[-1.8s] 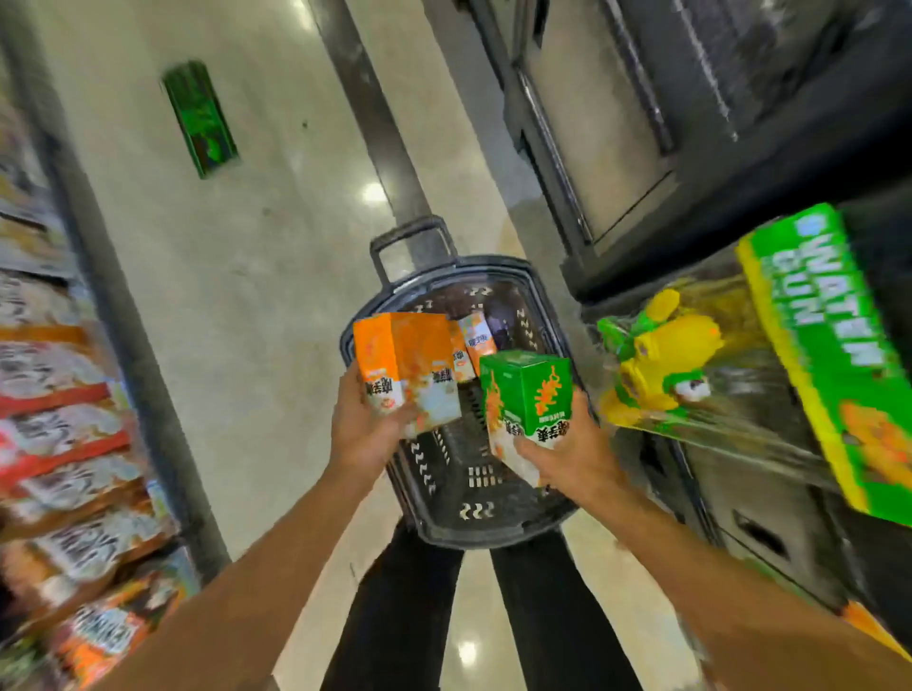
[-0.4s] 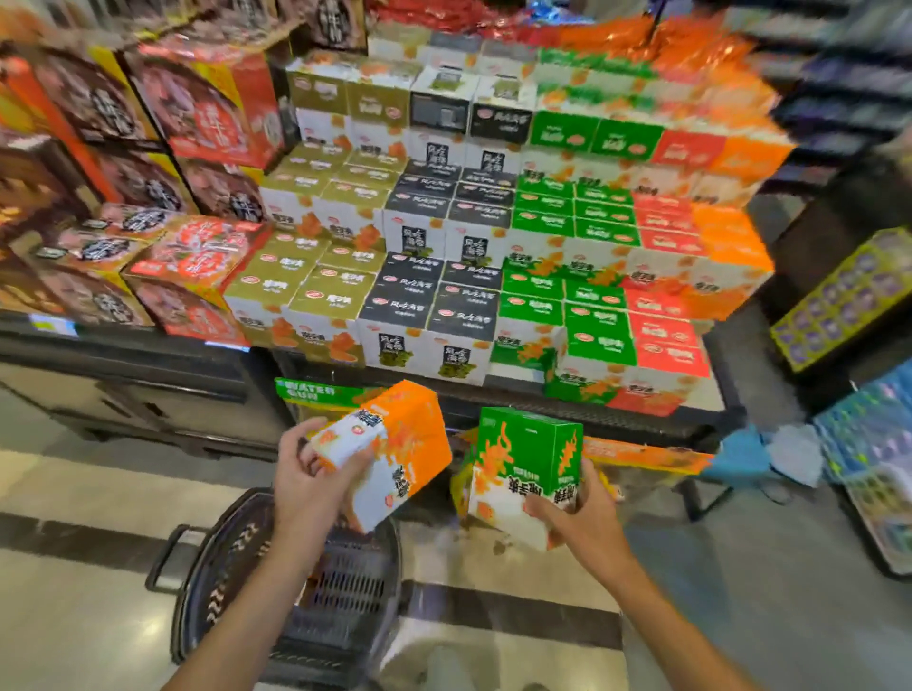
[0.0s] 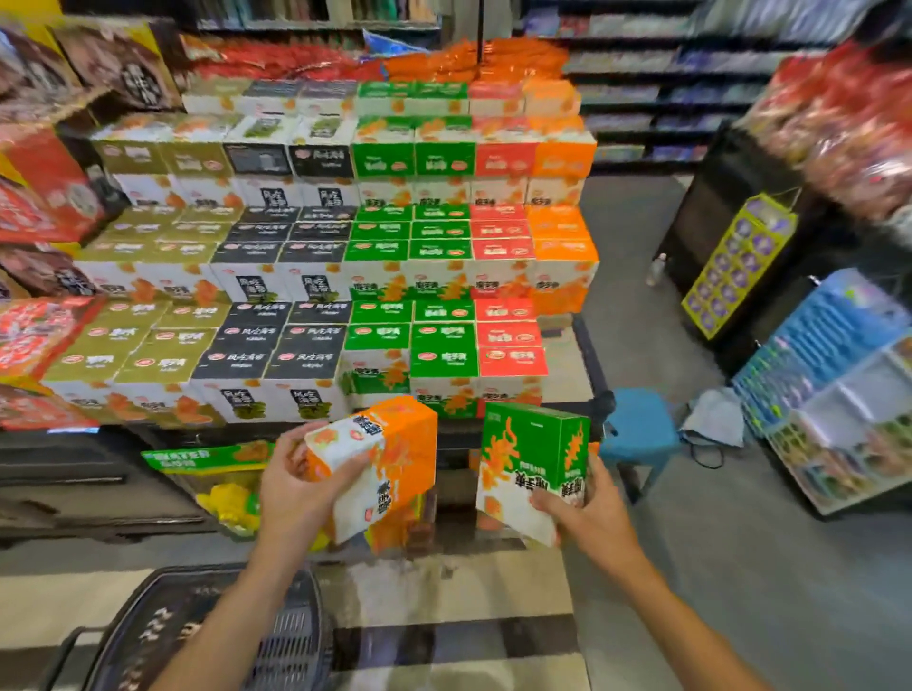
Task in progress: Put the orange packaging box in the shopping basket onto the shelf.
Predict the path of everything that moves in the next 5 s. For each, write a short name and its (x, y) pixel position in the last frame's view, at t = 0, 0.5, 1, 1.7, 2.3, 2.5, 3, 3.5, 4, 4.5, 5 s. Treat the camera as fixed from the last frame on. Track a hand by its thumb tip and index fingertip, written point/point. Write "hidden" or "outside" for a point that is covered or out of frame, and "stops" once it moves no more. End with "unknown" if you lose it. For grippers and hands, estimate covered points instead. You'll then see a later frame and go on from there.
orange and white snack box: (373, 464) (498, 333) (620, 279) (569, 325) (553, 317) (568, 317) stops
green and white snack box: (532, 467) (626, 400) (710, 350) (709, 335) (688, 330) (684, 325) (623, 299) (455, 289) (374, 318) (366, 334) (372, 377)
left hand: (368, 469)/(330, 435) (494, 328)/(471, 289) (640, 284)/(622, 249) (593, 336)/(608, 308) (576, 344)/(598, 329) (599, 315)/(612, 279) (615, 313)/(624, 269) (428, 323)/(407, 278) (337, 383)/(323, 343) (342, 396)/(330, 355) (349, 403)/(345, 348)
right hand: (534, 502)/(557, 456) (622, 429)/(653, 396) (701, 379)/(737, 340) (715, 359)/(731, 325) (694, 351)/(706, 316) (692, 344)/(703, 310) (642, 327)/(623, 280) (508, 316)/(507, 246) (386, 326)/(384, 279) (369, 345)/(359, 305) (380, 397)/(374, 359)

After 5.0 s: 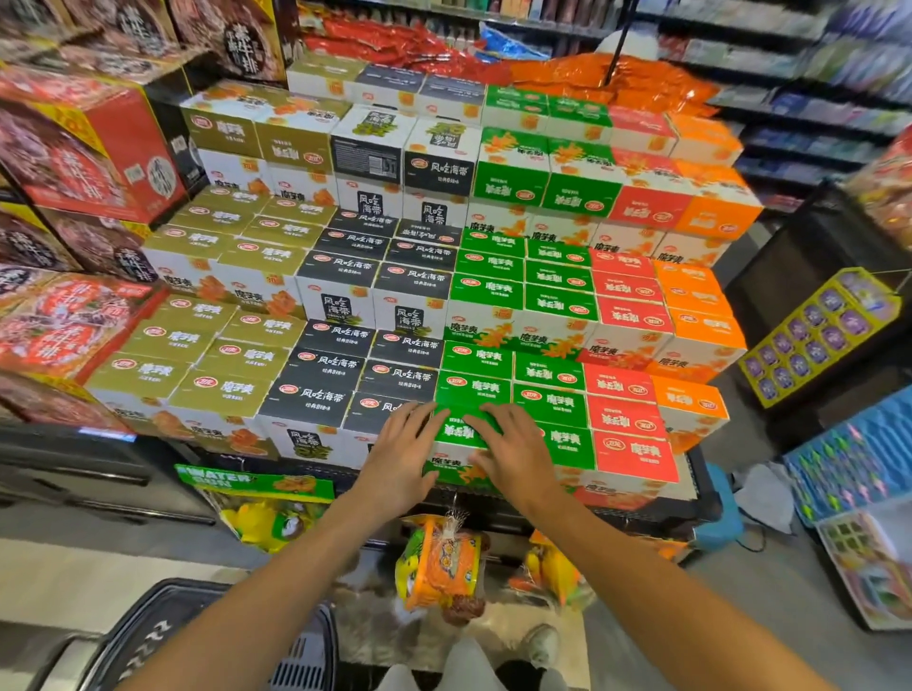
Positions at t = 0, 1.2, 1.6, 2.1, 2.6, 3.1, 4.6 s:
orange and white snack box: hidden (214, 657) (214, 657) (214, 657) (214, 657) (214, 657) (187, 663)
left hand: (438, 475)/(443, 409) (461, 481)/(467, 409) (367, 621)/(346, 550) outside outside outside outside
right hand: (472, 471)/(471, 424) (661, 504)/(689, 447) (517, 561)/(503, 491) outside outside (210, 676)/(204, 646) (184, 682)/(195, 643)

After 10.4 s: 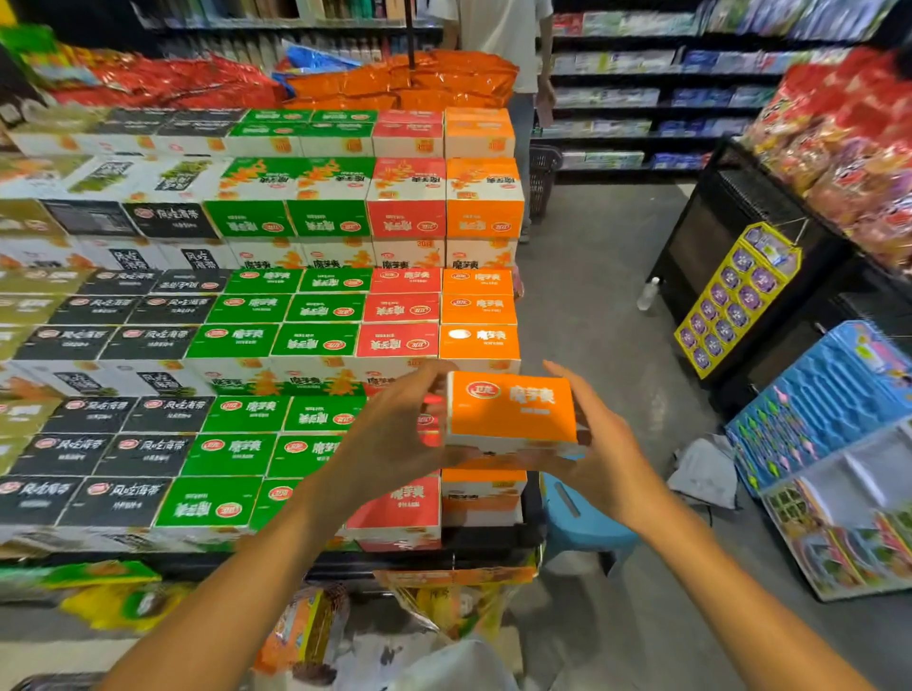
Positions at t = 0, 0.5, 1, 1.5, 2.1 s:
orange and white snack box: (510, 416) (512, 509) (490, 516) (485, 507) (485, 501)
left hand: (480, 456)/(464, 376) (451, 535)/(441, 439) (447, 529)/(437, 453) (467, 532)/(459, 453) (466, 534)/(459, 453)
right hand: (521, 461)/(537, 372) (520, 541)/(537, 484) (485, 539)/(520, 471) (481, 528)/(509, 455) (479, 529)/(518, 443)

